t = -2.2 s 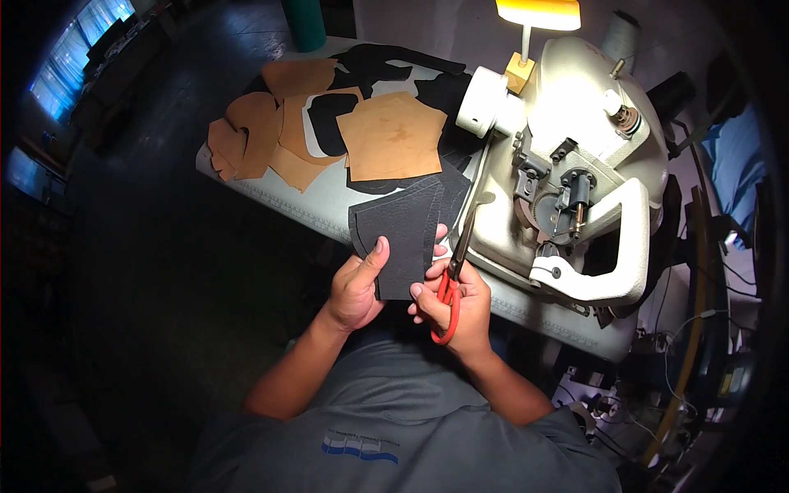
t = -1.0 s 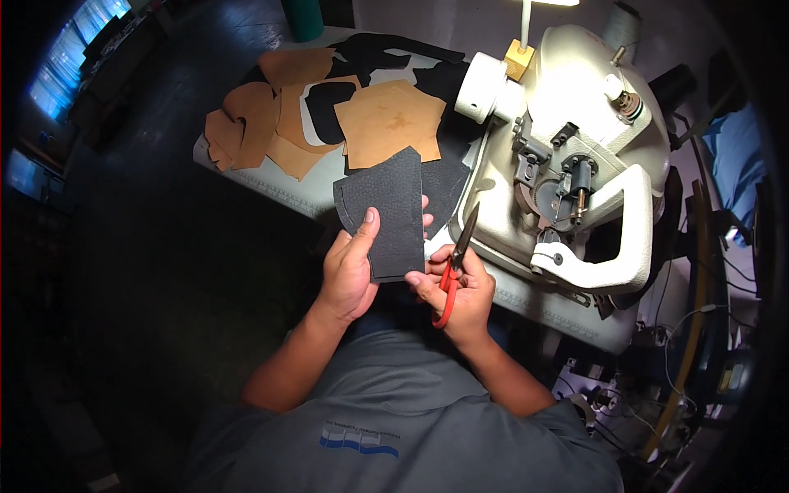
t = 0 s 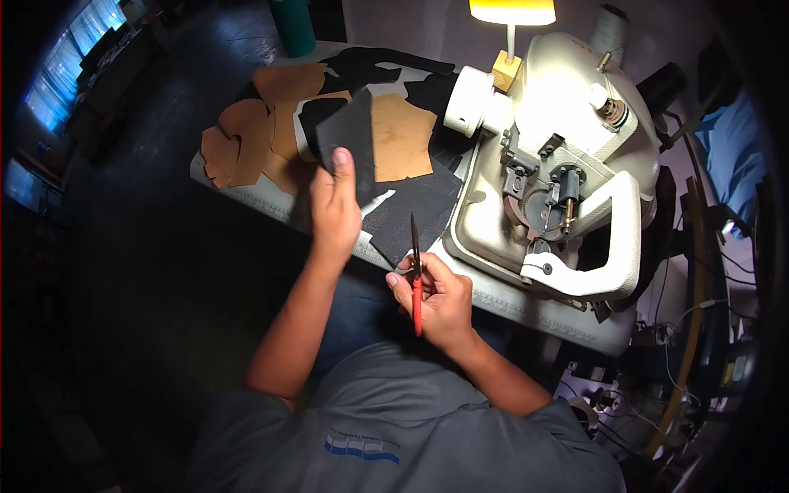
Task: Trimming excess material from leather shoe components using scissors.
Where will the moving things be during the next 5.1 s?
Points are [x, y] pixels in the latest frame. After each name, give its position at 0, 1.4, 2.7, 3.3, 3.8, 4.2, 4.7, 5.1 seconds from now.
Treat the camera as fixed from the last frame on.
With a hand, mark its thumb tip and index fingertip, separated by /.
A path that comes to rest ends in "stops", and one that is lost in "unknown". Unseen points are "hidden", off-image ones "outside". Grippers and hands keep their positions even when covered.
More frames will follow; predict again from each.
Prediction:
red-handled scissors: [417, 275] [415, 296] stops
dark grey marked leather piece: [349, 142] [354, 185] [359, 189] [357, 188] [358, 189] [365, 195] [371, 202] [375, 199]
left hand: [337, 150]/[356, 146] [389, 239]/[377, 198] [391, 240]/[380, 206] [391, 242]/[379, 207] [392, 244]/[380, 208] [395, 249]/[386, 221] [398, 255]/[389, 221] [401, 260]/[395, 215]
right hand: [393, 280]/[406, 268] [387, 303]/[396, 298] [388, 303]/[397, 304] stops

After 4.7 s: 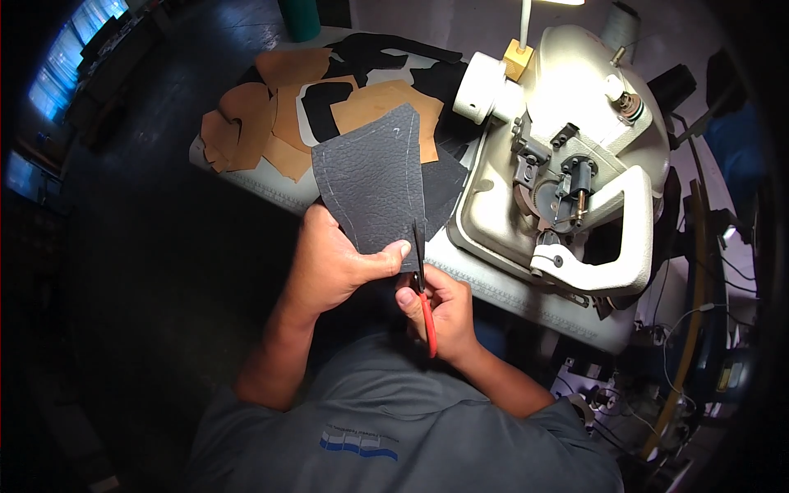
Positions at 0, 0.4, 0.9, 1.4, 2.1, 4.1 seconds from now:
red-handled scissors: [422, 287] [423, 286] [426, 282] [429, 284] [428, 288] [433, 309]
dark grey marked leather piece: [376, 186] [380, 184] [378, 184] [389, 197] [392, 203] [396, 220]
left hand: [403, 242]/[395, 207] [406, 248]/[400, 201] [400, 224]/[393, 178] [410, 237]/[404, 184] [408, 246]/[404, 189] [413, 253]/[408, 199]
right hand: [394, 291]/[400, 294] [392, 292]/[398, 294] [397, 288]/[403, 288] [400, 287]/[398, 278] [398, 289]/[398, 278] [398, 293]/[402, 271]

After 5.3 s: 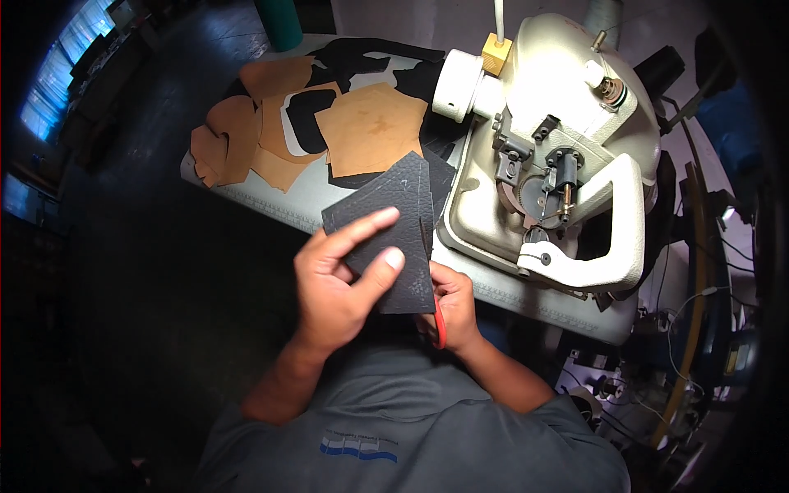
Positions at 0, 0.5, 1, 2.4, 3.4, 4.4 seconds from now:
red-handled scissors: [439, 316] [444, 331] [440, 335] [439, 348] hidden [441, 264]
dark grey marked leather piece: [388, 233] [394, 249] [393, 249] [402, 266] [409, 279] [364, 321]
left hand: [395, 253]/[384, 205] [399, 232]/[386, 171] [399, 233]/[389, 173] [411, 254]/[403, 190] [419, 269]/[408, 204] [379, 306]/[401, 237]
right hand: [401, 296]/[399, 277] [400, 303]/[397, 274] [400, 303]/[396, 272] [403, 297]/[399, 270] [403, 294]/[399, 275] [416, 271]/[411, 264]

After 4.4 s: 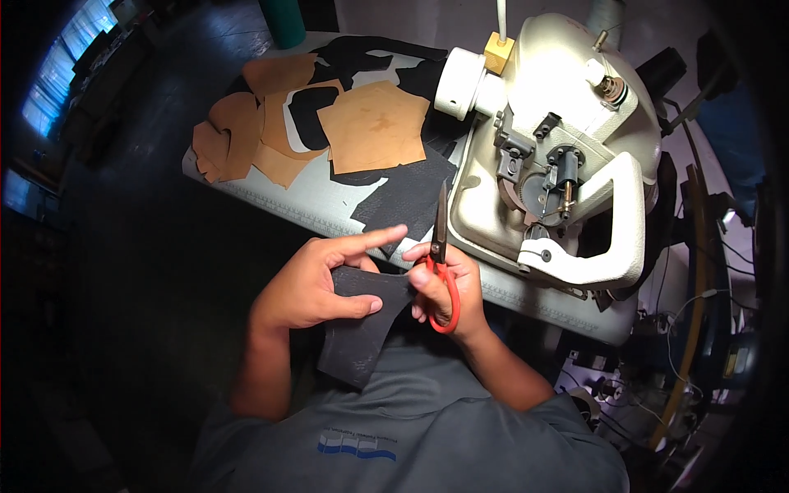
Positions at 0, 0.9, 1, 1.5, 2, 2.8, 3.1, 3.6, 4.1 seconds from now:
red-handled scissors: [440, 261] [434, 268] [420, 283] [408, 292] stops
dark grey marked leather piece: [362, 318] [318, 205] [314, 199] [323, 192] [325, 195] [326, 195] [327, 192] [328, 206] [332, 206]
left hand: [378, 303]/[400, 234] [365, 229]/[355, 209] [368, 229]/[356, 205] [377, 235]/[368, 203] [378, 235]/[372, 209] [380, 233]/[380, 223] [380, 229]/[370, 198] [379, 233]/[372, 231] [383, 235]/[376, 234]
right hand: [415, 268]/[410, 261] [403, 281]/[404, 262] [394, 294]/[394, 276] [383, 305]/[383, 294] [381, 303]/[383, 294] [380, 299]/[384, 305] stops

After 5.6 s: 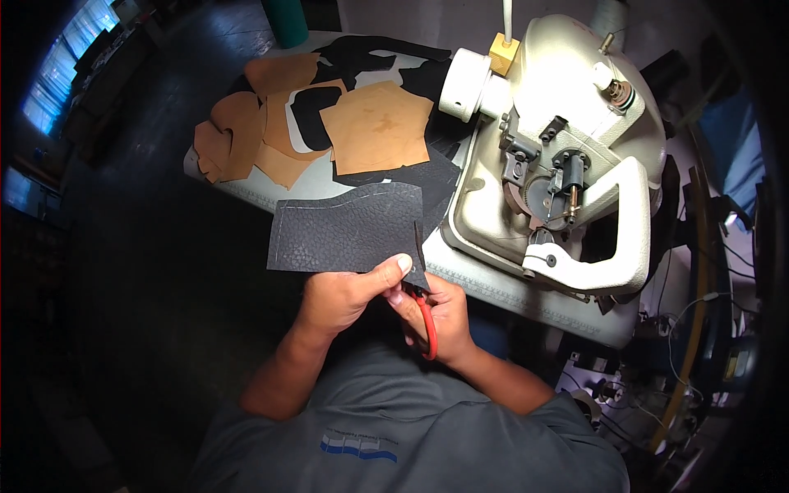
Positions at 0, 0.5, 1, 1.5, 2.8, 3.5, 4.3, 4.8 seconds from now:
dark grey marked leather piece: [354, 233] [356, 235] [359, 241] [360, 248] [365, 262] [318, 195] [343, 196] [343, 196]
left hand: [401, 262]/[401, 257] [388, 234]/[379, 216] [394, 240]/[385, 222] [394, 248]/[385, 229] [398, 265]/[388, 242] [328, 229]/[312, 188] [372, 245]/[360, 202] [376, 244]/[363, 199]
right hand: [392, 294]/[389, 293] [391, 298]/[387, 284] [391, 297]/[386, 281] [390, 298]/[388, 278] [400, 290]/[395, 267] [381, 312]/[384, 282] [380, 297]/[381, 282] [381, 293]/[384, 278]

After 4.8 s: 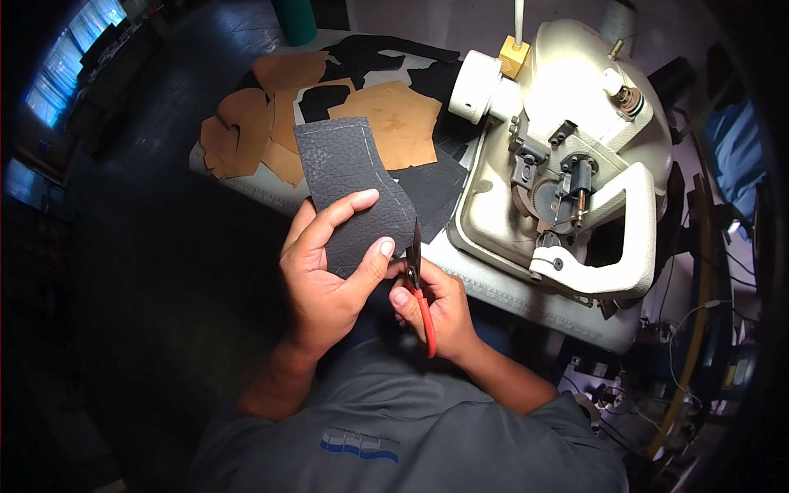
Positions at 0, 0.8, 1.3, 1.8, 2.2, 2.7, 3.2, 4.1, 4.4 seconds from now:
dark grey marked leather piece: [351, 195] [356, 198] [357, 197] [359, 196] [358, 197] [367, 201] [377, 206] [385, 212] [383, 212]
left hand: [383, 243]/[372, 199] [393, 245]/[378, 201] [390, 245]/[379, 201] [383, 249]/[375, 200] [381, 253]/[373, 201] [385, 255]/[385, 202] [386, 267]/[388, 217] [386, 276]/[395, 224] [388, 275]/[397, 225]
right hand: [387, 293]/[390, 277] [390, 293]/[392, 286] [390, 296]/[394, 293] stops

